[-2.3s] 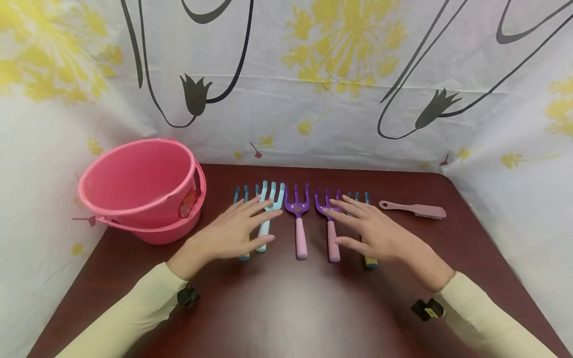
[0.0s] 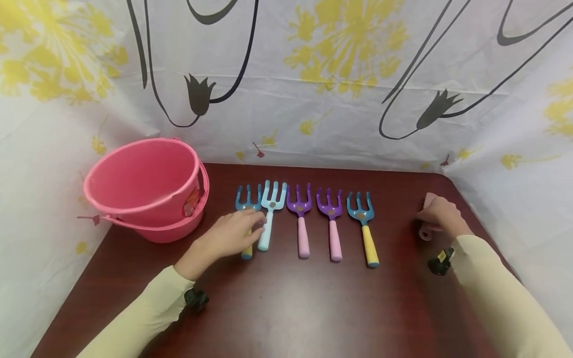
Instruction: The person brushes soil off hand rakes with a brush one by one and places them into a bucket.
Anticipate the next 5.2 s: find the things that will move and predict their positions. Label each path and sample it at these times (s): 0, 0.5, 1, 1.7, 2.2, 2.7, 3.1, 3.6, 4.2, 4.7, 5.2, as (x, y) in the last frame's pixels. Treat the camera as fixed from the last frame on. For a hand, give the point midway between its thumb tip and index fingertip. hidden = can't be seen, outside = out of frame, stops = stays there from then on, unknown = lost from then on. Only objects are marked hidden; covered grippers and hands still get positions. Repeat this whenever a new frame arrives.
pink brush: (428, 213) (429, 206) (429, 199) (405, 184) (389, 190) (376, 194) (357, 193) (322, 187) (278, 187) (272, 190) (273, 188)
blue hand rake with yellow handle: (248, 221) (248, 221) (248, 221) (248, 221) (247, 220) (245, 213) stops
left hand: (270, 230) (265, 226) (257, 221) (255, 226) (252, 226) (252, 218) (256, 214) (264, 216) stops

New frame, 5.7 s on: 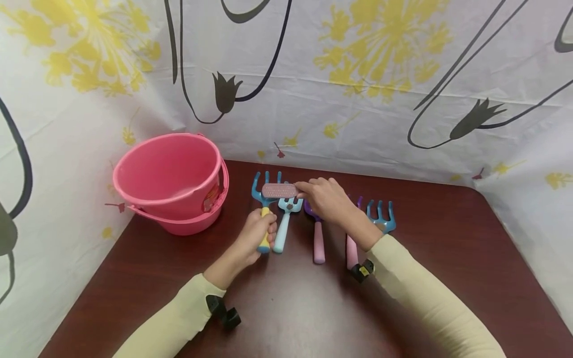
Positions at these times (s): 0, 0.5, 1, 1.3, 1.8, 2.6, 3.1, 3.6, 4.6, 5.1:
pink brush: (295, 190) (297, 183) (299, 184) (304, 183) (310, 183) (307, 179) (285, 195) (285, 192) (291, 192) (292, 186)
left hand: (279, 216) (275, 216) (275, 215) (273, 213) (273, 210) (263, 214) (264, 217) (262, 220) stops
right hand: (301, 192) (304, 186) (306, 189) (310, 187) (316, 186) (312, 185) (292, 200) (292, 196) (298, 196) (297, 189)

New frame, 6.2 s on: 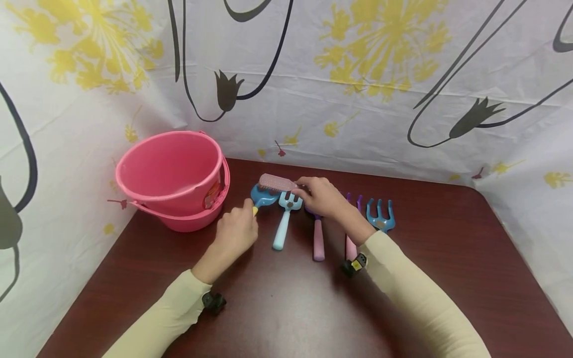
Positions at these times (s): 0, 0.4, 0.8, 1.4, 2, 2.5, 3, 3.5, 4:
pink brush: (293, 187) (290, 185) (301, 180) (333, 187) (358, 198) (369, 194) (381, 195) (387, 195) (390, 194)
blue hand rake with yellow handle: (255, 209) (256, 210) (255, 209) (257, 205) (252, 195) (248, 184) (236, 172) (216, 162) (192, 151)
left hand: (260, 219) (260, 220) (259, 218) (260, 214) (257, 205) (253, 191) (241, 181) (223, 171) (199, 158)
right hand: (297, 190) (296, 188) (306, 182) (339, 191) (364, 202) (374, 200) (388, 200) (393, 201) (397, 200)

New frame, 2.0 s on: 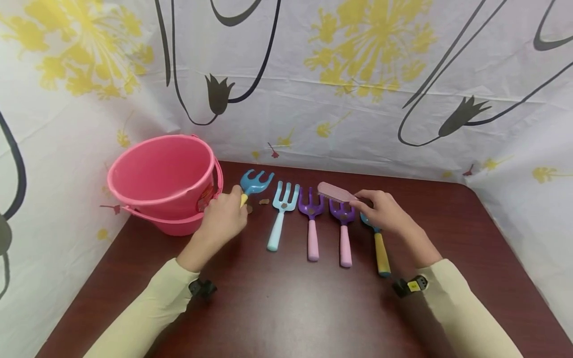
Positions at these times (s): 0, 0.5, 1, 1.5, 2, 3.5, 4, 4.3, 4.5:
pink brush: (350, 198) (360, 193) (373, 194) (378, 194) (382, 193) (383, 193) (382, 196) stops
blue hand rake with yellow handle: (244, 197) (240, 186) (227, 175) (207, 165) (183, 155) (147, 165) (157, 172) (161, 175) (163, 178)
left hand: (249, 207) (245, 193) (233, 183) (215, 173) (190, 161) (154, 179) (161, 182) unknown
right hand: (356, 201) (366, 199) (379, 199) (384, 200) (388, 199) (391, 200) (388, 204) stops

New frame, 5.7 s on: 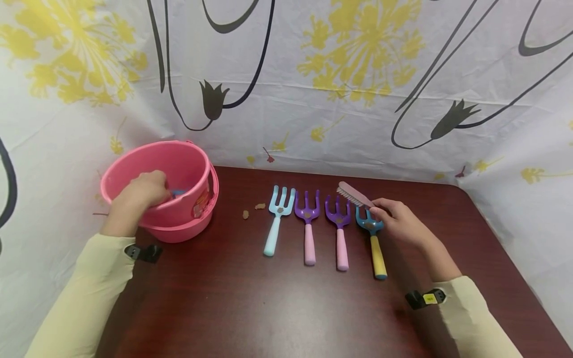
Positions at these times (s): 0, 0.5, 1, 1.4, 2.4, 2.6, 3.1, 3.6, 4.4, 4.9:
pink brush: (367, 202) (367, 202) (368, 203) (368, 204) (361, 203) (358, 204) (351, 203) (351, 206) (348, 206) (347, 193)
light blue hand rake: (278, 220) (278, 220) (278, 220) (278, 220) (278, 220) (278, 220) (278, 220) (278, 219) (279, 207) (279, 205)
left hand: (172, 194) (176, 176) (190, 153) (233, 186) (278, 221) (281, 221) (284, 231) (281, 229) (290, 223) (292, 214)
right hand: (374, 210) (374, 210) (374, 211) (374, 211) (368, 210) (364, 211) (358, 211) (357, 212) (355, 212) (354, 197)

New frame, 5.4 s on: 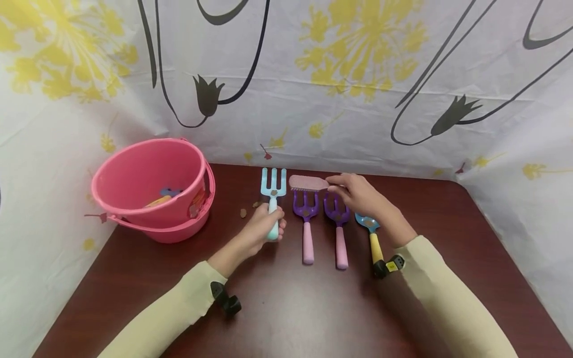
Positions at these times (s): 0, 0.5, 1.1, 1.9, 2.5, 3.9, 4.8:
pink brush: (324, 184) (308, 183) (298, 189) (302, 185) (306, 183) (321, 185) (324, 185)
light blue hand rake: (273, 202) (273, 203) (272, 207) (272, 207) (271, 207) (251, 197) (249, 190)
left hand: (288, 211) (288, 212) (285, 217) (285, 219) (285, 219) (264, 208) (247, 208)
right hand: (332, 185) (316, 185) (308, 192) (310, 187) (315, 187) (328, 187) (331, 186)

